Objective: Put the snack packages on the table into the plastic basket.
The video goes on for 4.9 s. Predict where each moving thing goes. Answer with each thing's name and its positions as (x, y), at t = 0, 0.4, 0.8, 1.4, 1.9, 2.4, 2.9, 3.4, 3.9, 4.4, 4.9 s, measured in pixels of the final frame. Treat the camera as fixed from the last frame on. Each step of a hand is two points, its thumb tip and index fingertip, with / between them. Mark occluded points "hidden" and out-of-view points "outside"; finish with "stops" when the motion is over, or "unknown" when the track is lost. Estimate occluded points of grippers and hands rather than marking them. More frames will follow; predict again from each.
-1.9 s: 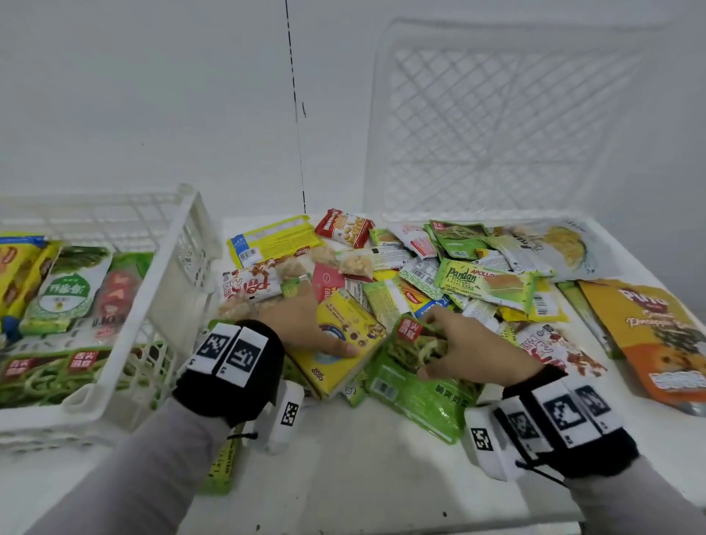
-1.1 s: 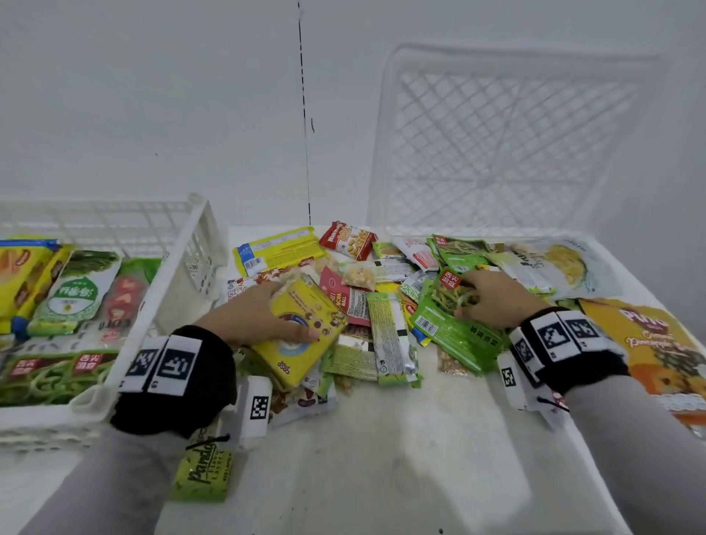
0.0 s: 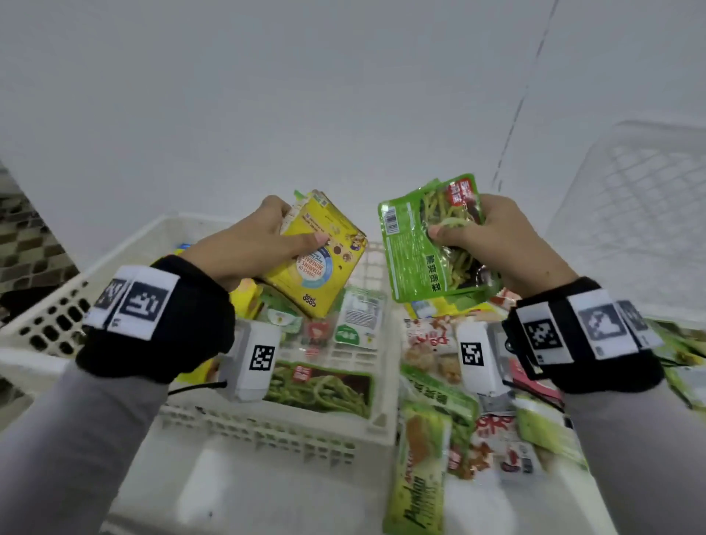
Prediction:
yellow Coco Pops cereal box: (317, 254) (233, 261) (202, 266) (261, 318) (273, 287) (278, 264) (307, 262) (305, 277) (262, 356) (255, 361) (253, 368)
bunch of green vegetable snack packets: (436, 240) (236, 243) (202, 257) (298, 296) (292, 358) (269, 368) stops
green Pandan cake packet: hidden hidden hidden hidden (259, 331) (259, 331) (259, 331) (259, 331) (221, 253) (221, 251) (279, 275)
left hand: (327, 232)/(301, 223) (251, 242)/(230, 229) (216, 247)/(192, 231) (286, 300)/(302, 281) (294, 266)/(304, 251) (268, 263)/(269, 238) (289, 295)/(285, 254) (284, 297)/(291, 288) (256, 230)/(255, 225) (260, 227)/(256, 224) (275, 246)/(274, 237)
right hand: (429, 230)/(436, 226) (295, 240)/(308, 235) (275, 244)/(276, 270) (341, 264)/(352, 280) (323, 321)/(328, 321) (328, 265)/(314, 285) (318, 263)/(315, 265) (317, 267)/(326, 276) (280, 346)/(283, 335) (253, 357)/(274, 341) (316, 293)/(312, 291)

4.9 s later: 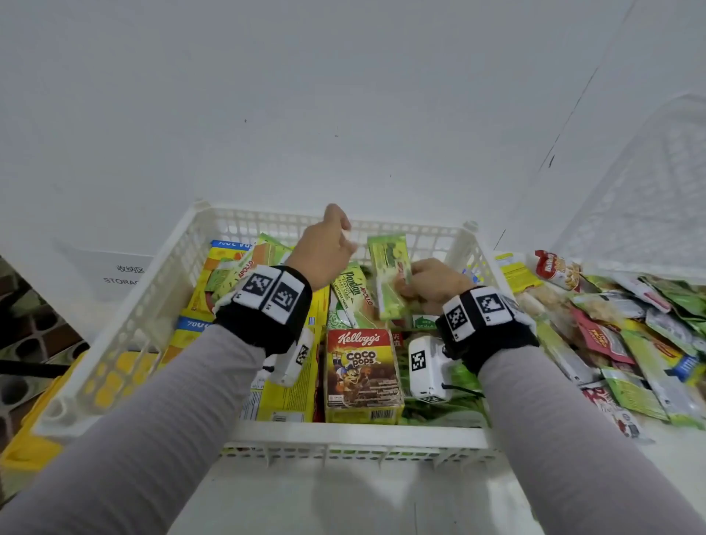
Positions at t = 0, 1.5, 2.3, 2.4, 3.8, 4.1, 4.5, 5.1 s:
green Pandan cake packet: (389, 276) (389, 286) hidden hidden (401, 303) (400, 301) (396, 295) (396, 295)
green Pandan cake packet: (249, 268) (249, 268) (230, 267) (219, 249) hidden hidden hidden hidden
green Pandan cake packet: hidden hidden (276, 289) (267, 287) (433, 290) (432, 289) (435, 297) (435, 297)
left hand: (353, 239)/(349, 229) (364, 298)/(361, 273) (256, 264)/(241, 255) (248, 230)/(233, 233) (393, 317)/(392, 277) (396, 328)/(400, 300) (398, 317)/(393, 280) (387, 343)/(385, 293)
right hand: (397, 288)/(391, 286) (383, 322)/(371, 291) (282, 296)/(289, 278) (286, 296)/(294, 284) (429, 323)/(428, 330) (410, 314)/(409, 291) (393, 321)/(403, 282) (392, 312)/(407, 285)

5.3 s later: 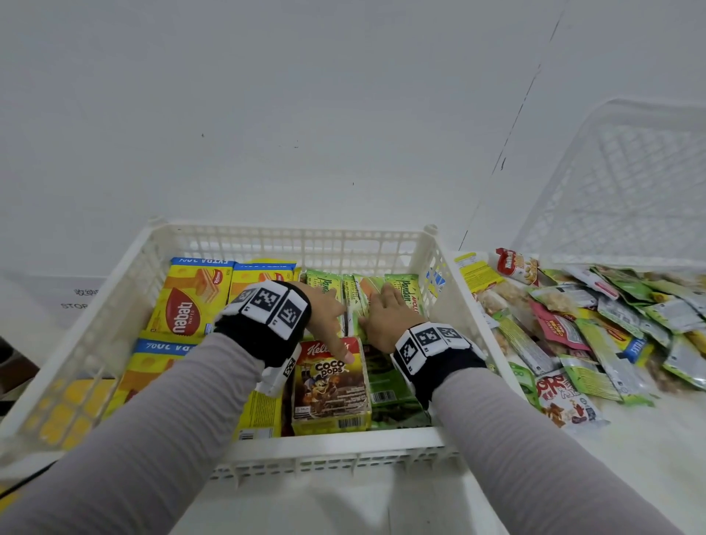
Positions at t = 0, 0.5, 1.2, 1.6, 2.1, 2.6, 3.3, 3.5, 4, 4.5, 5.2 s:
green vegetable snack packet: hidden hidden (624, 282) (624, 282) (624, 282) (624, 282) (650, 285) (657, 284) (703, 326) outside outside
left hand: (354, 359)/(345, 303) (335, 379)/(363, 308) (384, 289)/(377, 252) (463, 259)/(457, 225) (649, 279)/(639, 250) (631, 314)/(648, 281) (620, 284)/(636, 269) (623, 277)/(645, 262) outside/(685, 322) outside outside
right hand: (362, 315)/(376, 290) (363, 315)/(381, 290) (387, 288)/(390, 292) (489, 234)/(479, 217) (668, 325)/(654, 293) (656, 324)/(682, 283) outside outside outside outside outside

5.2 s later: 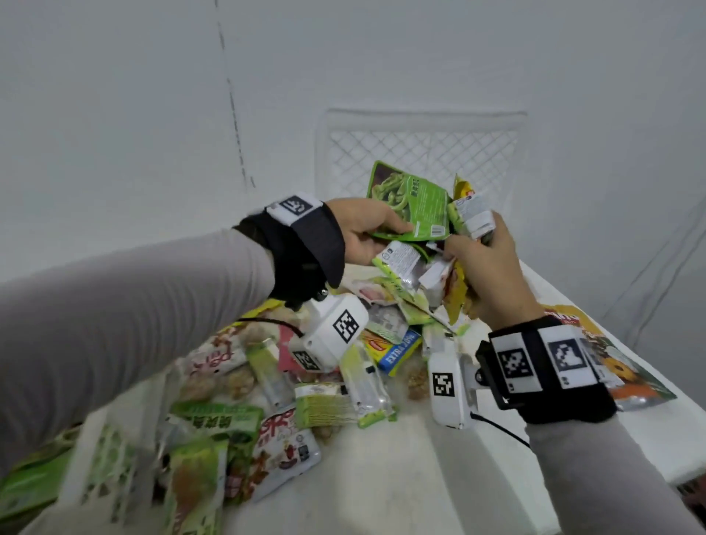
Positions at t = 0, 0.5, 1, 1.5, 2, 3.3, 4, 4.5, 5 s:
green vegetable snack packet: (408, 202) (39, 208) outside outside outside outside outside stops
green Pandan cake packet: (400, 264) (67, 283) outside outside outside outside outside outside outside
yellow wafer packet: (459, 248) outside outside outside stops
white and red Popo snack packet: (436, 276) outside outside outside stops
left hand: (408, 232)/(422, 228) (74, 240)/(97, 233) outside outside outside outside outside outside outside
right hand: (443, 249)/(453, 215) (103, 237)/(111, 193) outside outside outside outside outside outside outside

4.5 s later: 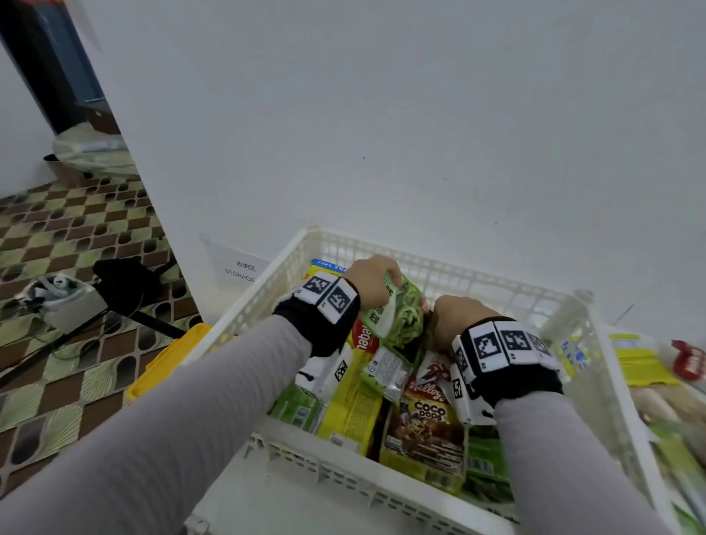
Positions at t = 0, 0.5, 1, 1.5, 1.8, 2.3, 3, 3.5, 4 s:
green vegetable snack packet: (397, 312) (336, 291) (338, 288) (328, 282) (329, 284) (330, 286) stops
green Pandan cake packet: (387, 372) (386, 375) (383, 303) (368, 302) (371, 299) (383, 307) stops
green Pandan cake packet: (462, 343) (462, 343) (462, 343) (462, 343) (462, 343) (462, 343) (470, 328) (475, 319) (344, 389)
green Pandan cake packet: (470, 323) (470, 323) (470, 323) (470, 323) (470, 323) (470, 323) (490, 305) (506, 290) (467, 293)
left hand: (377, 294)/(400, 284) (310, 278)/(322, 268) (347, 314)/(355, 275) (339, 316)/(354, 277) (338, 315)/(353, 275) (390, 282)/(394, 265) (493, 349)/(489, 353) (465, 283)/(459, 278) (375, 343)/(381, 346)
right hand: (427, 337)/(437, 333) (366, 347)/(396, 309) (397, 277)/(403, 248) (360, 335)/(373, 289) (357, 333)/(374, 291) (469, 295)/(460, 287) (510, 339)/(500, 330) (523, 270)/(513, 280) (495, 264)/(485, 274)

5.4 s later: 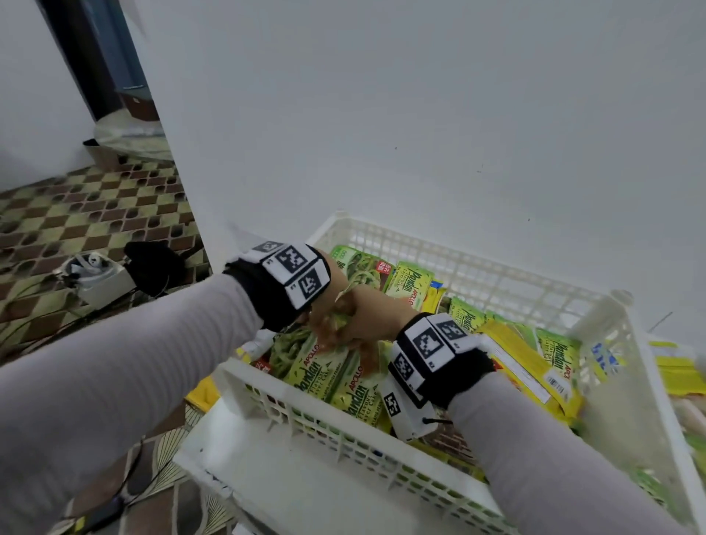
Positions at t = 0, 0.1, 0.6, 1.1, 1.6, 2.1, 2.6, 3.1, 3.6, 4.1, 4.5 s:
green Pandan cake packet: (318, 366) (316, 367) (319, 337) stops
green Pandan cake packet: (362, 384) (364, 381) (358, 393) (390, 394) (390, 394) (390, 394) (390, 394) (390, 394) (390, 394) hidden hidden
yellow wafer packet: (529, 370) (529, 370) (529, 370) (529, 370) (516, 350) (503, 310) (499, 322) (482, 324) (480, 333) (478, 327) (475, 322)
white and red Popo snack packet: (484, 368) (484, 368) (484, 368) (484, 368) (484, 368) (484, 368) (484, 368) (483, 373) (516, 289) (557, 328) (584, 344)
left hand: (319, 319)/(316, 313) (319, 334)/(314, 329) (326, 380)/(326, 343) (432, 297)/(408, 303) (486, 313)/(477, 315) (487, 288)/(466, 280) (462, 310)/(468, 286) (474, 362)/(457, 337) (494, 292)/(498, 275) (480, 338)/(496, 302) (469, 355)/(492, 318)
right hand: (335, 336)/(340, 325) (345, 326)/(340, 310) (346, 396)/(362, 370) (452, 312)/(456, 316) (483, 356)/(501, 316) (523, 292)/(533, 280) (507, 336)/(527, 340) (493, 336)/(523, 341) (515, 291)/(506, 287) (574, 325)/(570, 329) (510, 335)/(529, 319)

